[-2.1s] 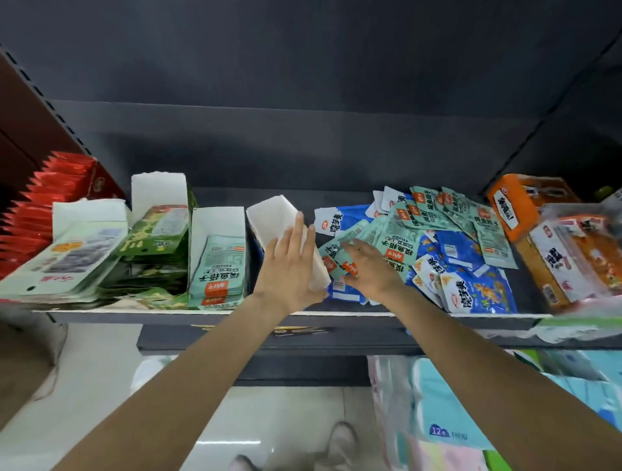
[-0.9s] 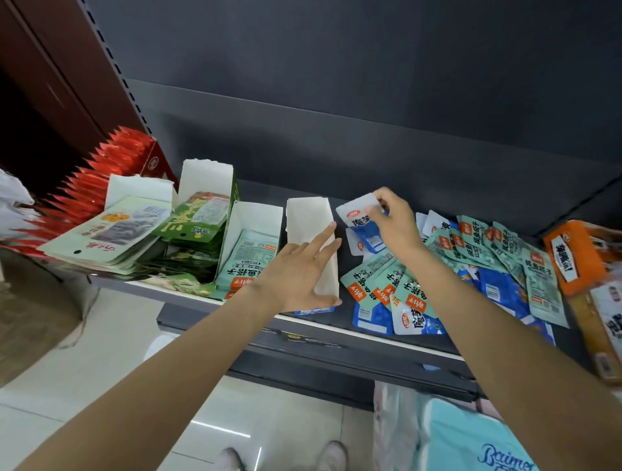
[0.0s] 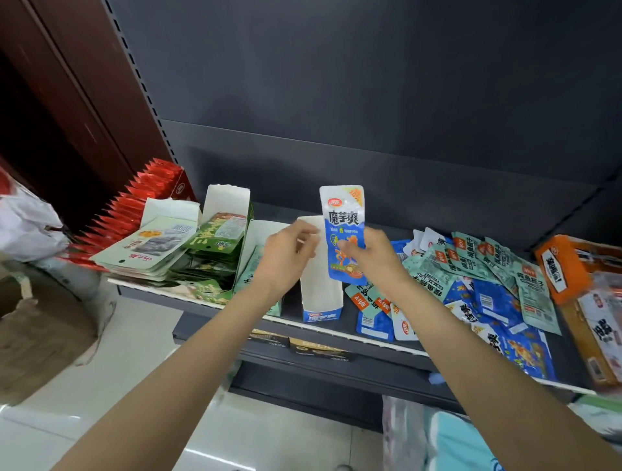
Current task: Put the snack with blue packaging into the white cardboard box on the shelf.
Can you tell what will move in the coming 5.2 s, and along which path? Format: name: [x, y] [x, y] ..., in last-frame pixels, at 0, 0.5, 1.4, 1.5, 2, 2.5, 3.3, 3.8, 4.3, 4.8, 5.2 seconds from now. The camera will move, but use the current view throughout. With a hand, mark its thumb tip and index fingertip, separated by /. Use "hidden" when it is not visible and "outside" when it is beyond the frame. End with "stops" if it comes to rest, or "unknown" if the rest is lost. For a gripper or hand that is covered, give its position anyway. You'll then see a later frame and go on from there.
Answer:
blue snack packet: [345, 233] [323, 274] [314, 296] [312, 300] [309, 314] hidden hidden hidden hidden hidden hidden
blue snack packet: [398, 249] [398, 249] [398, 249] [398, 249] [398, 249] [404, 248] [394, 223] [321, 248] [300, 298] [304, 304] [308, 308]
left hand: [317, 236]/[317, 232] [297, 277]/[297, 279] [293, 275]/[295, 266] [290, 274]/[293, 270] [289, 262]/[292, 266] [382, 258]/[379, 257] [384, 227]/[382, 233] [308, 242]/[309, 232] [290, 294]/[292, 291] [343, 286]/[346, 293] [378, 305]/[368, 292]
right hand: [339, 243]/[336, 236] [322, 283]/[321, 276] [309, 301]/[309, 288] [307, 304]/[307, 290] [326, 314]/[309, 296] [397, 274]/[405, 253] [381, 282]/[402, 230] [326, 250]/[326, 252] [320, 306]/[312, 301] [384, 292]/[368, 286] [415, 322]/[422, 286]

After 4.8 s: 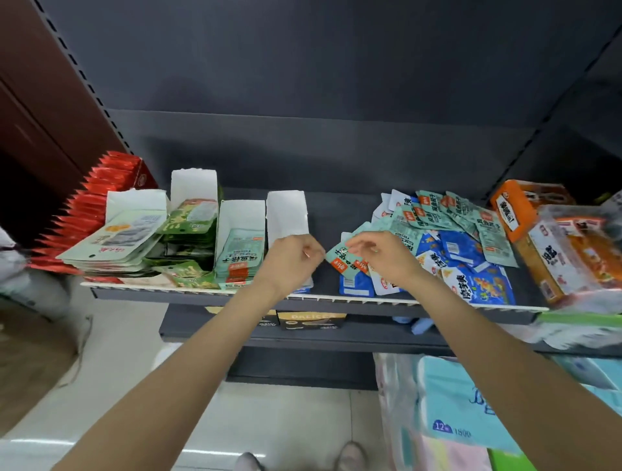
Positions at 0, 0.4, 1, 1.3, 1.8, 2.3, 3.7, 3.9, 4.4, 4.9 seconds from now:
mint green snack packet: hidden [367, 248] [383, 235] [376, 213] [224, 212] [239, 249] hidden hidden hidden hidden
mint green snack packet: hidden hidden hidden hidden [364, 245] [364, 245] [332, 199] [252, 207] [235, 240] hidden
left hand: [320, 248]/[324, 254] [356, 265]/[346, 256] [371, 246]/[372, 233] [363, 212]/[362, 209] [209, 209]/[211, 191] [228, 242]/[237, 231] [313, 192]/[314, 192] [233, 193]/[238, 188] [206, 238]/[218, 237] [323, 222]/[328, 215]
right hand: [359, 249]/[344, 247] [392, 276]/[394, 243] [391, 248]/[389, 241] [379, 199]/[375, 193] [232, 208]/[230, 207] [256, 254]/[246, 237] [334, 203]/[339, 209] [266, 208]/[267, 218] [262, 240]/[250, 234] [354, 232]/[345, 220]

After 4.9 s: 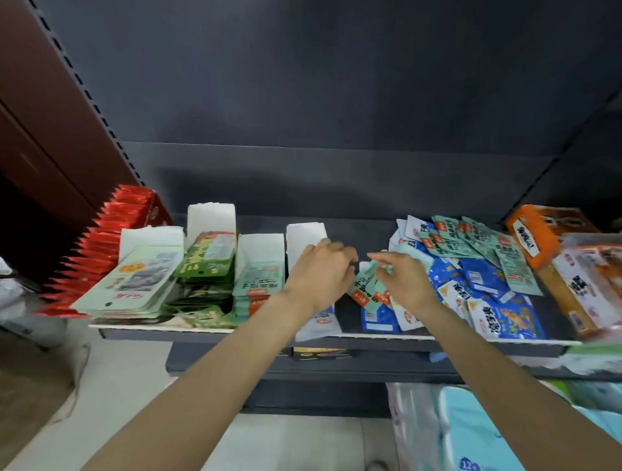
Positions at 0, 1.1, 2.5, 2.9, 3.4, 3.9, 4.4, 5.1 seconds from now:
mint green snack packet: hidden hidden [387, 280] [388, 280] [381, 256] [272, 245] [259, 271] hidden
left hand: [350, 260]/[354, 251] [362, 250]/[363, 261] [369, 271]/[369, 268] [375, 290]/[365, 289] [380, 260]/[377, 267] [223, 247]/[240, 221] [233, 266]/[249, 265] [384, 282]/[382, 282]
right hand: [378, 266]/[367, 253] [398, 295]/[396, 236] [392, 278]/[389, 259] [408, 303]/[410, 269] [400, 290]/[403, 242] [279, 250]/[269, 235] [275, 268]/[265, 263] [401, 287]/[404, 260]

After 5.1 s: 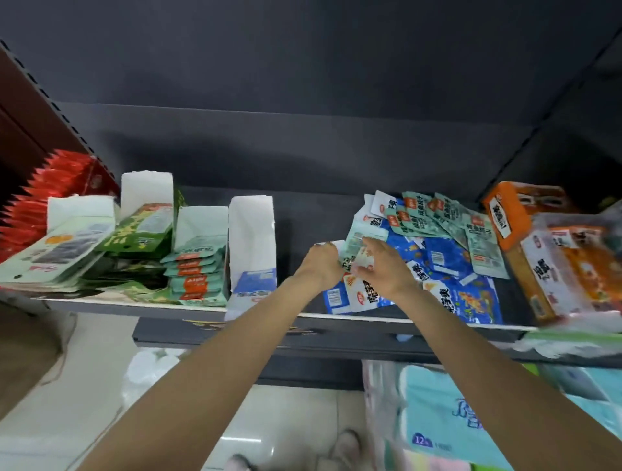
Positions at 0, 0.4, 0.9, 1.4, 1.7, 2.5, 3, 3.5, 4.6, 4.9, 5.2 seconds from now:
mint green snack packet: [362, 238] [360, 238] [286, 201] [197, 232] [209, 247] hidden hidden hidden hidden hidden hidden
mint green snack packet: hidden hidden hidden hidden hidden [419, 220] [391, 228] [375, 233] [179, 221] [189, 238] hidden
left hand: [333, 261]/[333, 261] [341, 252]/[333, 256] [224, 173]/[246, 189] [152, 231]/[161, 219] [179, 239]/[190, 234] [404, 263]/[394, 202] [396, 264]/[378, 230] [380, 245]/[363, 233] [151, 205]/[153, 206] [160, 223]/[173, 224] [205, 229]/[213, 220]
right hand: [355, 267]/[363, 238] [367, 276]/[367, 239] [296, 211]/[289, 197] [195, 236]/[195, 230] [203, 247]/[200, 237] [417, 240]/[454, 197] [406, 246]/[408, 215] [391, 245]/[400, 241] [199, 218]/[199, 210] [199, 240]/[204, 235] [231, 227]/[229, 221]

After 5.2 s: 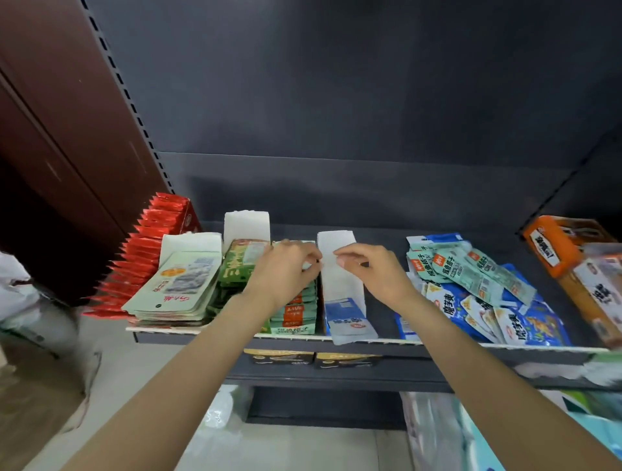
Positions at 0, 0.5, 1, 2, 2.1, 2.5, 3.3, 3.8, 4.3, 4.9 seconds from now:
mint green snack packet: [466, 275] [454, 266] [460, 243] [288, 264] [291, 266] hidden hidden hidden hidden hidden
mint green snack packet: [502, 276] [502, 276] [502, 276] [502, 276] [502, 276] [502, 276] [446, 264] [384, 224] [291, 245] hidden
left hand: [321, 260]/[322, 252] [437, 296]/[428, 262] [441, 246]/[423, 227] [273, 253]/[278, 251] [280, 257]/[283, 256] [357, 244]/[357, 237] [440, 279]/[433, 256] [377, 210]/[375, 216] [265, 235]/[262, 239] [352, 244]/[354, 243]
right hand: [338, 258]/[333, 253] [452, 289]/[465, 257] [474, 246]/[464, 249] [308, 257]/[303, 249] [310, 260]/[303, 255] [377, 252]/[367, 248] [481, 259]/[472, 254] [398, 224]/[393, 217] [303, 240]/[304, 239] [361, 251]/[358, 232]

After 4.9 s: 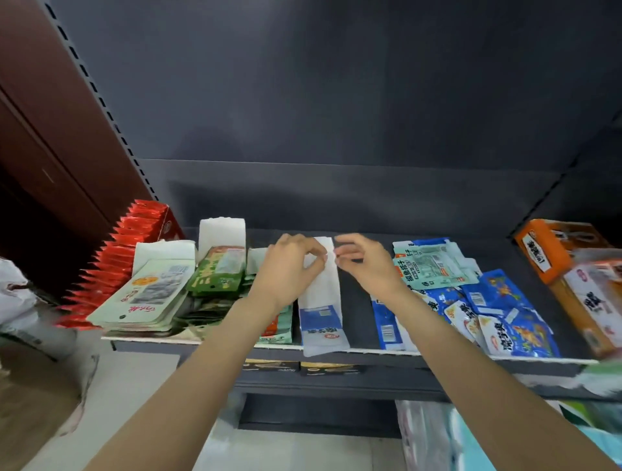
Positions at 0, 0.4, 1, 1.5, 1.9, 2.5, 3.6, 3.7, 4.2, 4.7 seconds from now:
mint green snack packet: [428, 269] [417, 269] [418, 249] [288, 231] [263, 260] hidden hidden hidden hidden hidden
mint green snack packet: hidden hidden hidden [441, 277] [441, 277] [441, 277] [383, 229] [364, 232] [274, 223] [277, 254]
left hand: [322, 253]/[326, 251] [403, 279]/[399, 283] [404, 222]/[414, 229] [270, 222]/[265, 227] [244, 252]/[249, 249] [366, 261]/[373, 257] [377, 228]/[360, 209] [353, 224]/[346, 216] [247, 275]/[267, 263] [259, 257]/[271, 246]
right hand: [335, 259]/[332, 239] [424, 290]/[429, 255] [428, 244]/[423, 245] [308, 235]/[304, 235] [282, 257]/[277, 253] [386, 265]/[377, 256] [399, 241]/[399, 241] [365, 237]/[364, 229] [282, 230]/[280, 224] [278, 251]/[277, 255]

